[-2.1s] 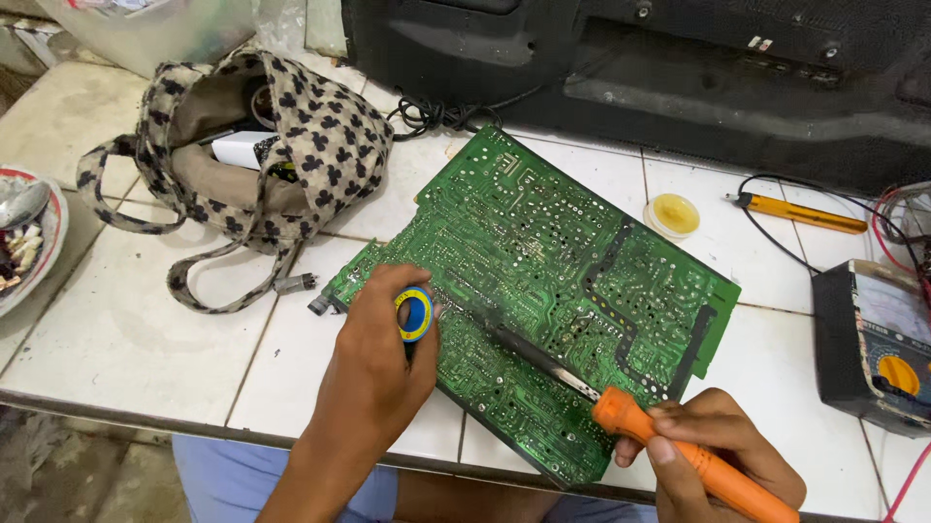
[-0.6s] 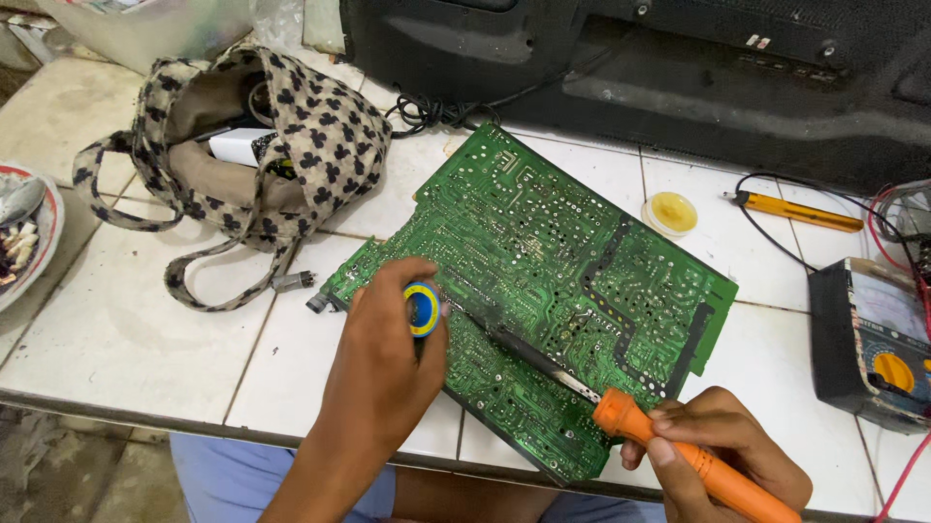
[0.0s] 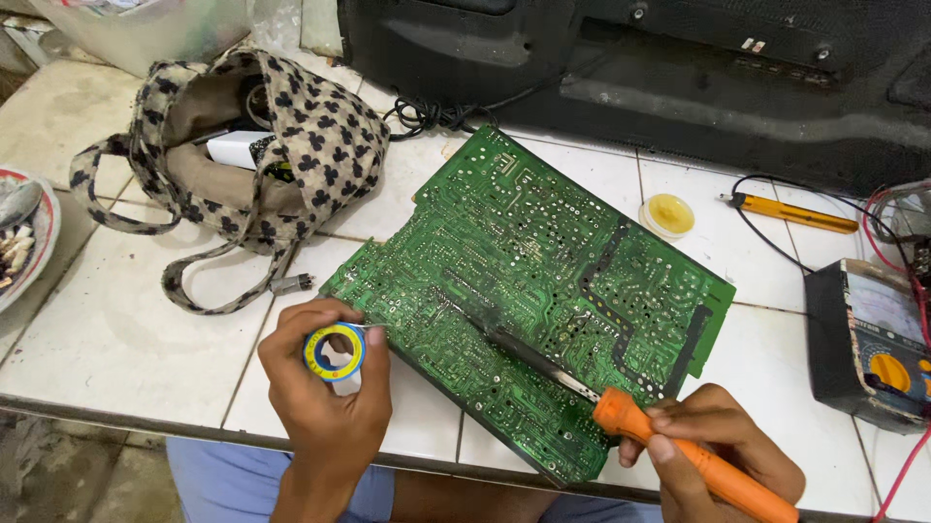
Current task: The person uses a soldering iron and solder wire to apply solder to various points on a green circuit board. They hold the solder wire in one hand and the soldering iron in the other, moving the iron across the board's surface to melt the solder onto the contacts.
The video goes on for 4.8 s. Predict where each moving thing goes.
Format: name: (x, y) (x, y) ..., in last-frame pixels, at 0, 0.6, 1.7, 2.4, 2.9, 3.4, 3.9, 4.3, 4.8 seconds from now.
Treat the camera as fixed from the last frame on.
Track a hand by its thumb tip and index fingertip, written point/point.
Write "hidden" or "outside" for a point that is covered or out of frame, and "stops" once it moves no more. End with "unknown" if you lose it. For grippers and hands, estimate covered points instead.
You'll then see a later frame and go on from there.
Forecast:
orange-handled soldering iron: (617, 413) (604, 410) (594, 402) (588, 399) (581, 402) (586, 403) (598, 388) (608, 276) (601, 238)
blue and yellow solder wire spool: (336, 353) (350, 381) (353, 384) (354, 385) (356, 384) (358, 382) (358, 379) (355, 380) (360, 373)
left hand: (372, 328)/(328, 320) (386, 360)/(349, 348) (392, 365)/(356, 350) (392, 367)/(357, 351) (390, 367)/(359, 350) (395, 366)/(362, 349) (394, 364)/(362, 346) (391, 364)/(359, 345) (396, 360)/(368, 341)
right hand: (649, 438)/(658, 426) (638, 433)/(644, 427) (625, 429)/(633, 423) (619, 423)/(624, 419) (612, 427)/(615, 416) (616, 429)/(619, 418) (635, 404)/(638, 395) (647, 270)/(628, 265) (633, 223)/(632, 224)

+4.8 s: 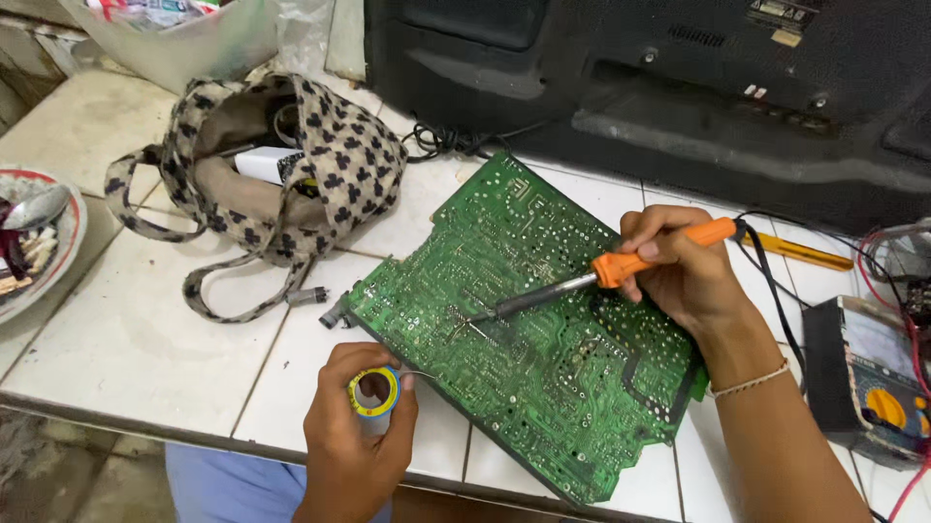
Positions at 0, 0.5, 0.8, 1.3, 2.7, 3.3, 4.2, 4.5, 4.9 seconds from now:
orange-handled soldering iron: (610, 270) (613, 278) (617, 279) (624, 281) (635, 282) (632, 274) stops
blue and yellow solder wire spool: (374, 392) (379, 399) (389, 397) (397, 399) (337, 282) (367, 297) stops
left hand: (408, 381)/(382, 361) (409, 384)/(391, 364) (413, 384)/(414, 360) (417, 385)/(423, 357) (347, 268)/(353, 250) (342, 212)/(361, 186) (435, 164)/(457, 184) (418, 144)/(452, 179) (419, 145)/(442, 178)
right hand: (641, 258)/(640, 259) (645, 265)/(638, 263) (653, 270)/(646, 268) (660, 271)/(655, 269) (671, 270)/(665, 270) stops

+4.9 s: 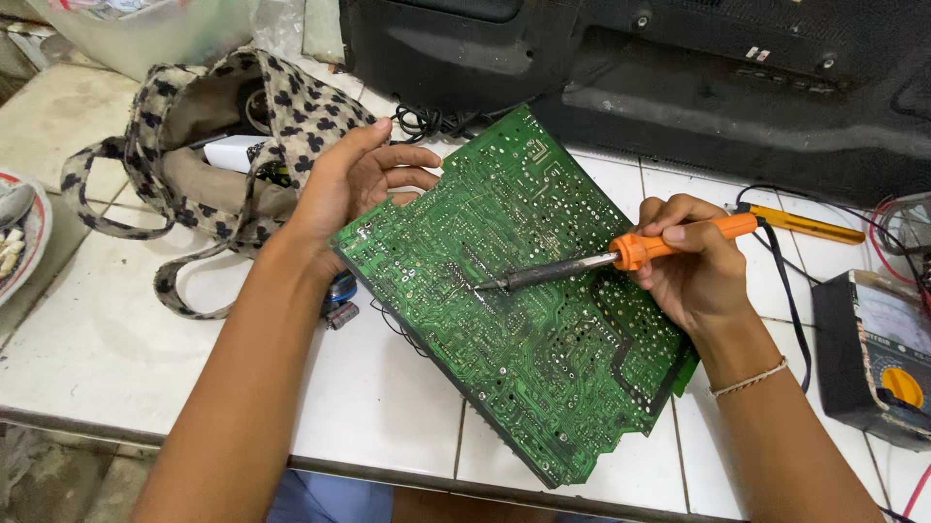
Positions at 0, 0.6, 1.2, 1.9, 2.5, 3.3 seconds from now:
left hand: (391, 120)/(421, 157) (371, 118)/(431, 160) (381, 123)/(429, 161) stops

